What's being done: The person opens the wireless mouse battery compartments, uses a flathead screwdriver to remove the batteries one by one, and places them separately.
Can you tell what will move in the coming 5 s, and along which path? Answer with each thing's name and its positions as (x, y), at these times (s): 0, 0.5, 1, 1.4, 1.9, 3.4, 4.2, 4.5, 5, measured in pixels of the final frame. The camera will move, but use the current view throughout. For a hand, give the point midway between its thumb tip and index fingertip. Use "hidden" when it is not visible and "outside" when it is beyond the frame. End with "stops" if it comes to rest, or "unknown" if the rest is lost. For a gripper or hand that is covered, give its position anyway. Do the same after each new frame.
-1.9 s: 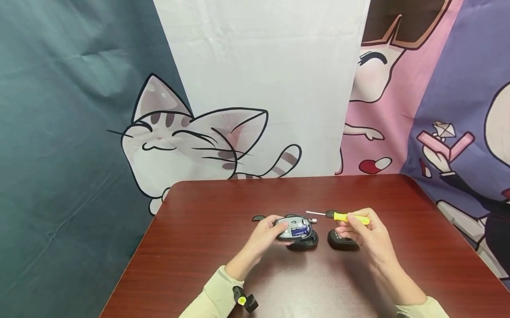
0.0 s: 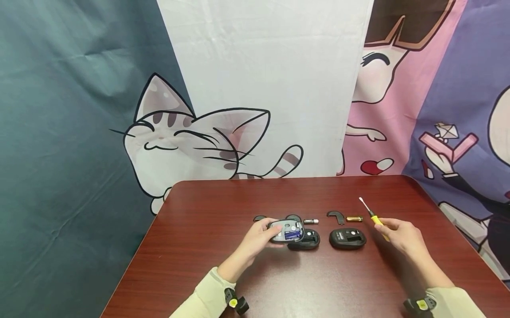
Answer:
yellow-handled flathead screwdriver: (375, 218) (378, 226) stops
wireless mouse with gray underside: (286, 231) (285, 232) (285, 232) (283, 232) (276, 231) (265, 235) (266, 239) stops
blue battery: (292, 235) (292, 236) (291, 236) (290, 236) (282, 235) (270, 239) (272, 242) stops
left hand: (282, 227) (281, 227) (281, 228) (279, 227) (272, 227) (260, 231) (262, 234) stops
right hand: (380, 224) (382, 231) (383, 233) (383, 233) (384, 228) (308, 227) (279, 242) stops

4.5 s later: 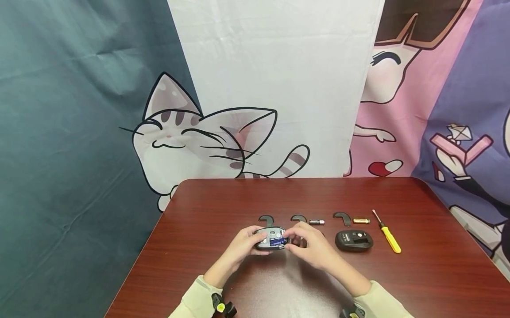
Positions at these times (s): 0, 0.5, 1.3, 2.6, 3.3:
blue battery: (278, 242) (278, 242) (277, 239) (282, 217) (282, 219)
right hand: (284, 244) (284, 244) (283, 239) (288, 218) (286, 219)

